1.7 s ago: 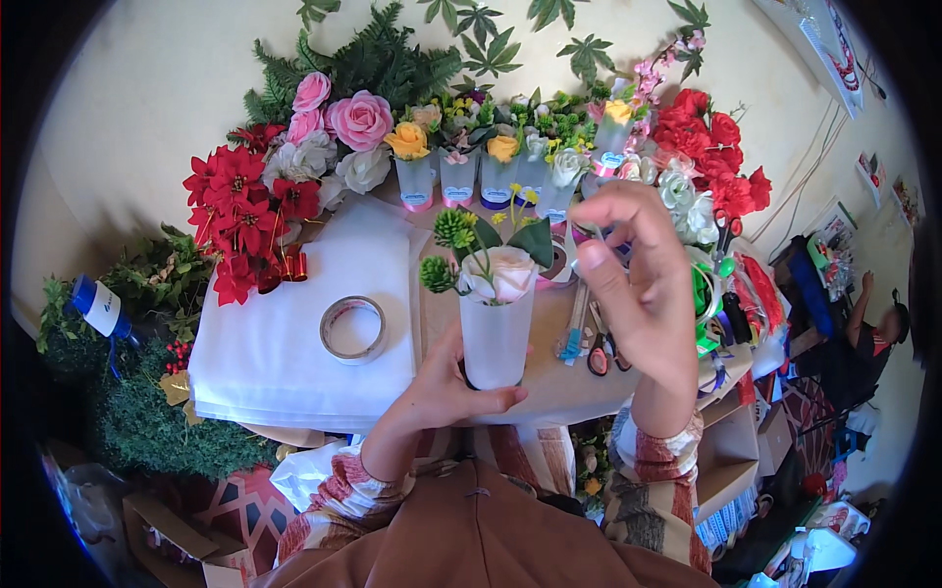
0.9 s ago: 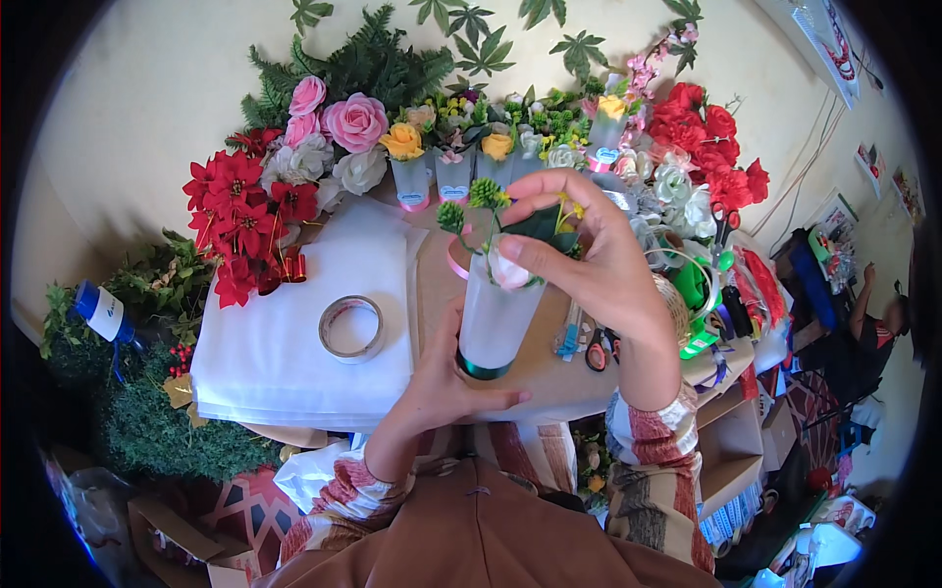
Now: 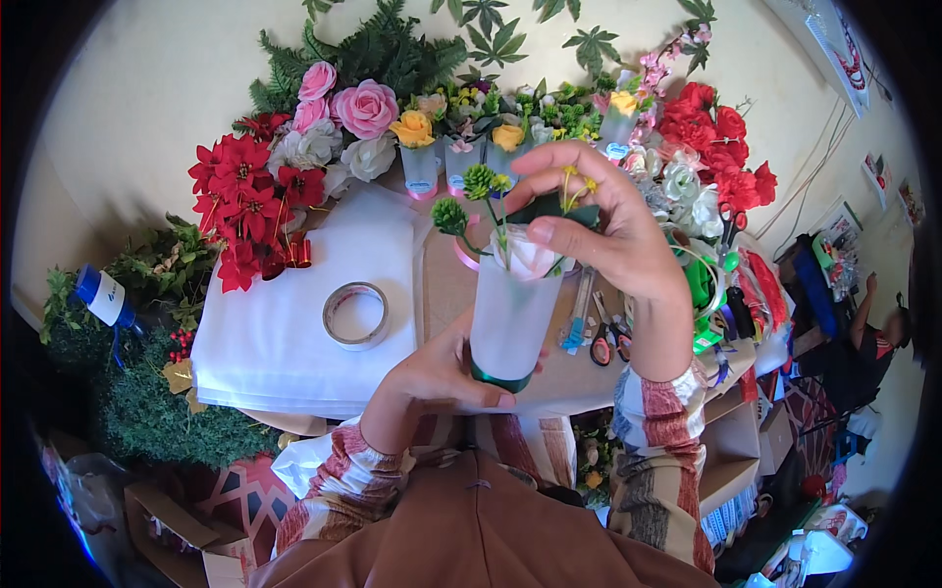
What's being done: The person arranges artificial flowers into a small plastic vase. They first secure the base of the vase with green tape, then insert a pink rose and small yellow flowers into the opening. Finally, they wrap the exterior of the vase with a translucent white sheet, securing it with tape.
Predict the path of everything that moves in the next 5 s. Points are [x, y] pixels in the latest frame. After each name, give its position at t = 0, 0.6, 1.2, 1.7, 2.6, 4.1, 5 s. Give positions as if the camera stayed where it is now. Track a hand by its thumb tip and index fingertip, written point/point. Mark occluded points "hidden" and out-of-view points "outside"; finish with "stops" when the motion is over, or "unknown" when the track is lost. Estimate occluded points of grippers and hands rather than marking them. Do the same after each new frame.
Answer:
frosted plastic vase with pale pink rose and green base: [515, 301] [530, 258] [529, 264] [516, 302] [514, 308] [512, 311] [503, 312]
left hand: [511, 406]/[534, 324] [449, 307]/[491, 282] [457, 318]/[462, 283] [507, 368]/[467, 282] [511, 360]/[472, 279] [517, 362]/[488, 301] [522, 361]/[489, 296]
right hand: [532, 232]/[521, 164] [558, 177]/[556, 157] [558, 196]/[558, 177] [523, 284]/[535, 244] [524, 308]/[534, 275] [542, 343]/[543, 323] [554, 338]/[558, 329]

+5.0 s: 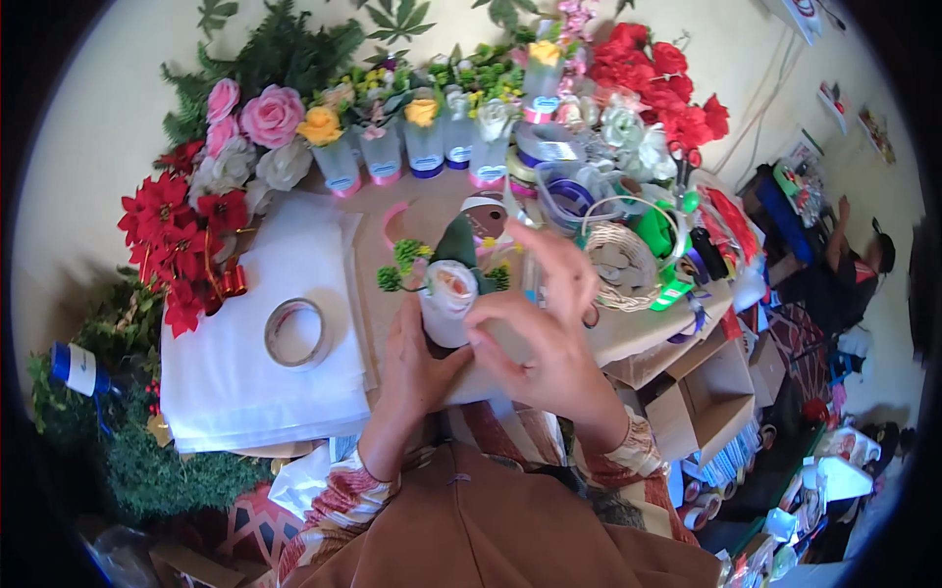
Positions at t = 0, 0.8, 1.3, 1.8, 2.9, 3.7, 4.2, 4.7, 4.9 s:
small blue and white label sticker: hidden hidden [500, 354] [471, 338] [456, 344] stops
left hand: [478, 347]/[429, 285] [473, 357]/[412, 288] [466, 353]/[405, 286] [469, 351]/[411, 281] stops
right hand: [498, 324]/[499, 315] [625, 255]/[635, 260] [523, 358]/[509, 344] [503, 351]/[489, 332] [491, 356]/[472, 341] stops

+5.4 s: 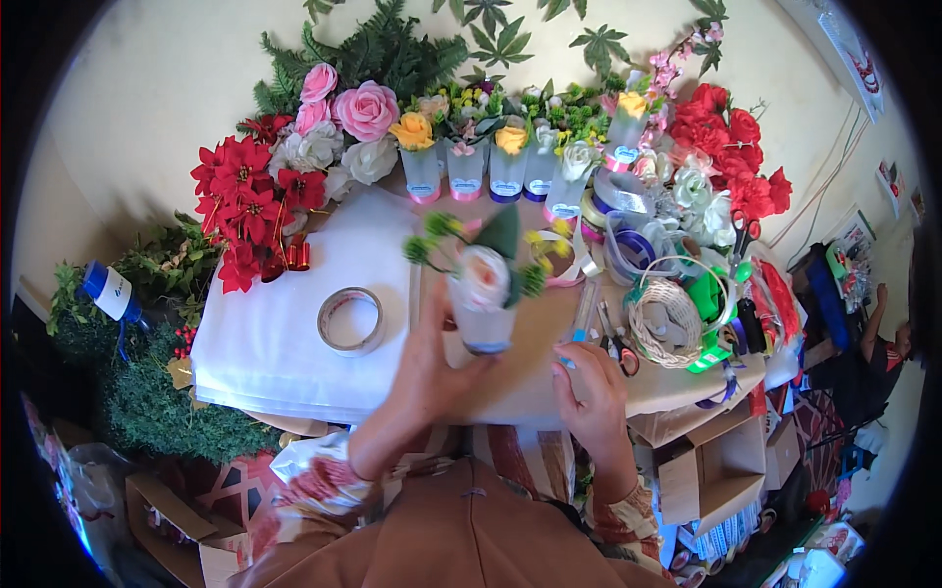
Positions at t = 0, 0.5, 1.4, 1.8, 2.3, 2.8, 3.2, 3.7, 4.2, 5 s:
frosted plastic vase with pale pink rose and green base: [483, 294] [492, 173] [530, 182] stops
translucent white plastic sheet: hidden hidden hidden hidden hidden [380, 231] [380, 231] [378, 228] [451, 217] [520, 357]
pink ribbon with spool: [464, 237] [464, 237] [497, 296] [497, 304] [490, 291] [480, 301] [529, 267] stops
roll of clear tape: [350, 320] [350, 320] [350, 320] [350, 320] [350, 320] [350, 320] [350, 320] [344, 317] [329, 309] [327, 311]
small blue and white label sticker: [484, 345] [493, 210] [527, 210] stops
left hand: [496, 352]/[455, 273] [499, 231]/[477, 173] [527, 225]/[509, 180] [528, 226]/[510, 179] [511, 225]/[492, 186] [325, 301]/[324, 285] [363, 359]/[346, 335] [360, 352]/[344, 346] [366, 342]/[339, 318] [494, 335]/[505, 319]
right hand: [556, 367]/[560, 347] [501, 304]/[501, 274] [521, 325]/[512, 308] [521, 324]/[513, 310] [527, 312]/[519, 303] [496, 289]/[482, 272] [386, 236]/[411, 221] [392, 229]/[401, 212] [500, 192]/[491, 207] [539, 378]/[530, 373]

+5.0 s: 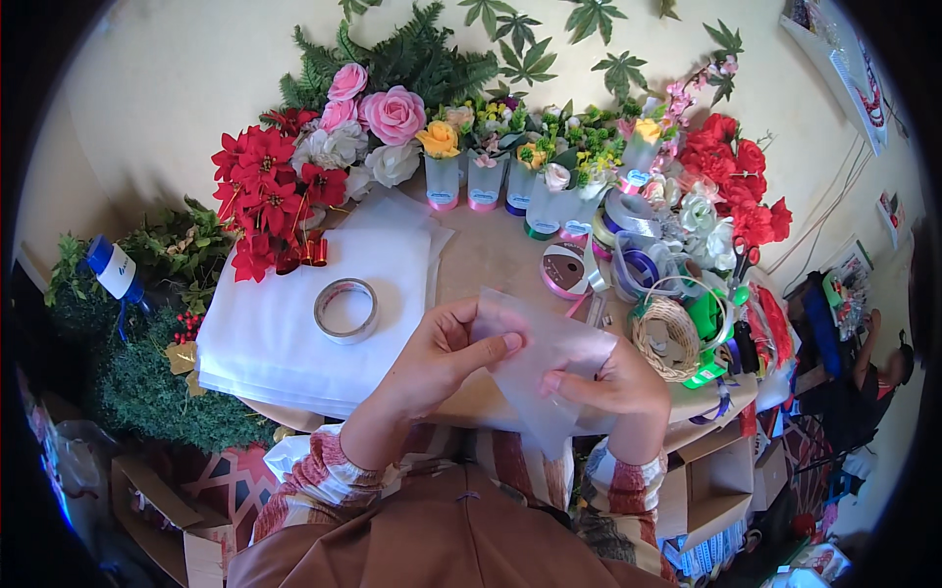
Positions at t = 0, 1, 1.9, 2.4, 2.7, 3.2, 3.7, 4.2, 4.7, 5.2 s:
translucent white plastic sheet: [539, 360] [525, 348] [486, 358] [488, 355] [468, 355] [440, 330] [421, 341] [455, 343] [438, 345] [408, 373]
left hand: [513, 340]/[522, 325] [485, 337]/[500, 342] [444, 338]/[457, 342] [454, 366]/[456, 330] [427, 339]/[430, 306] [394, 308]/[387, 279] [368, 292]/[360, 263] [370, 306]/[365, 279] [359, 322]/[355, 299] [313, 356]/[314, 342]
right hand: [552, 383]/[542, 378] [546, 355]/[544, 362] [572, 363]/[567, 362] [544, 343]/[541, 312] [537, 333]/[524, 320] [494, 371]/[485, 356] [515, 401]/[502, 373] [561, 369]/[561, 364] [545, 359]/[550, 343] [429, 326]/[431, 323]

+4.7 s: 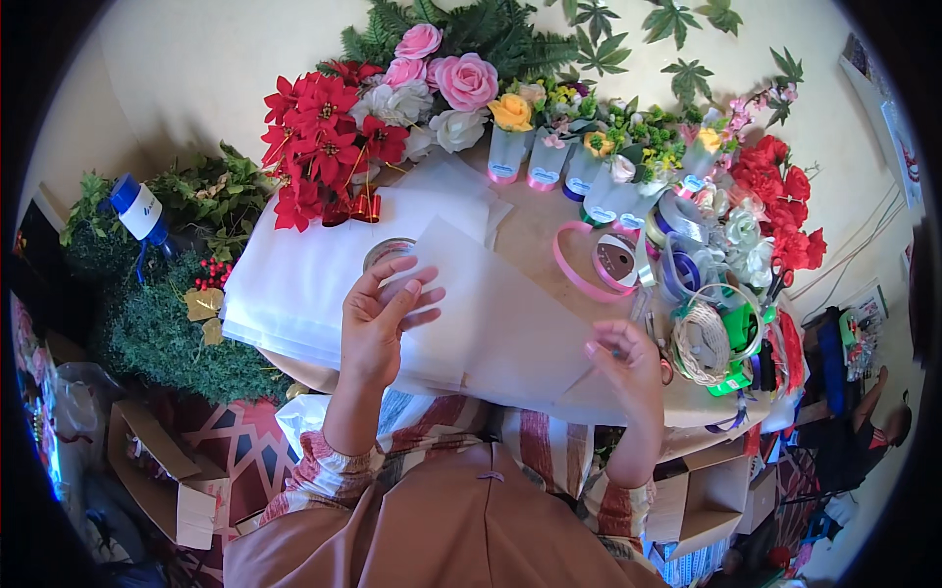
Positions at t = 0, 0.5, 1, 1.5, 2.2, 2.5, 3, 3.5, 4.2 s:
translucent white plastic sheet: [497, 318] [466, 343] [520, 332] [520, 333] [515, 331] [518, 331] [568, 339] [573, 370] [589, 437]
white foam disc: hidden hidden hidden hidden [325, 399] [370, 356] [471, 323] [465, 327] [498, 334]
left hand: [414, 284]/[411, 260] [357, 315]/[358, 300] [334, 447]/[333, 447] [360, 446]/[349, 437] [315, 408]/[314, 406] [344, 367]/[337, 325] [441, 330]/[453, 286] [431, 314]/[467, 291] [491, 358]/[495, 303]
right hand: [591, 345]/[597, 330] [485, 297]/[486, 294] [536, 284]/[534, 290] [537, 288]/[535, 294] [530, 290]/[529, 293] [538, 287]/[535, 292] [617, 320]/[608, 318] [627, 356]/[619, 350] [597, 375]/[585, 368]

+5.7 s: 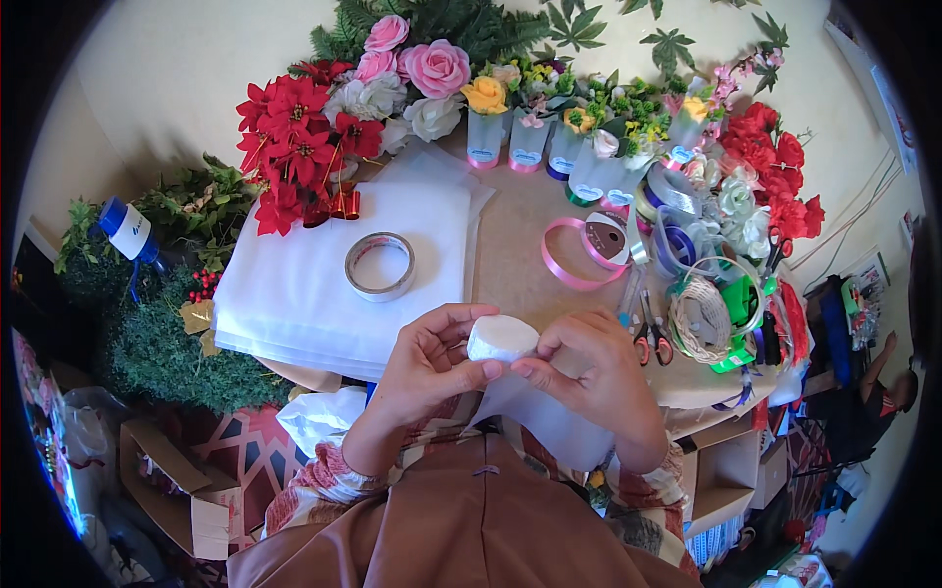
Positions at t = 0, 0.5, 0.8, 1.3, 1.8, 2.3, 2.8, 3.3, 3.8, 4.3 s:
translucent white plastic sheet: [542, 412] [523, 404] [509, 395] [506, 404] [531, 391] [536, 400] [543, 403] [544, 411] [531, 422] [526, 423]
white foam disc: [502, 340] [501, 348] [496, 348] [496, 348] [497, 365] [499, 366] [509, 369] [526, 374] [543, 379] [537, 368]
left hand: [496, 369]/[493, 310] [489, 363]/[495, 318] [478, 350]/[496, 318] [477, 351]/[495, 322] [476, 369]/[501, 343] [480, 368]/[504, 343] [491, 371]/[512, 346] [511, 382]/[525, 351] [530, 395]/[534, 351] [532, 396]/[525, 336]
right hand: [518, 372]/[547, 360] [518, 372]/[546, 362] [529, 370]/[548, 358] [561, 349]/[579, 332] [767, 353]/[765, 357] [749, 338]/[744, 338] [749, 353]/[742, 353] [708, 387]/[710, 385] [570, 419]/[569, 371] [559, 400]/[559, 354]

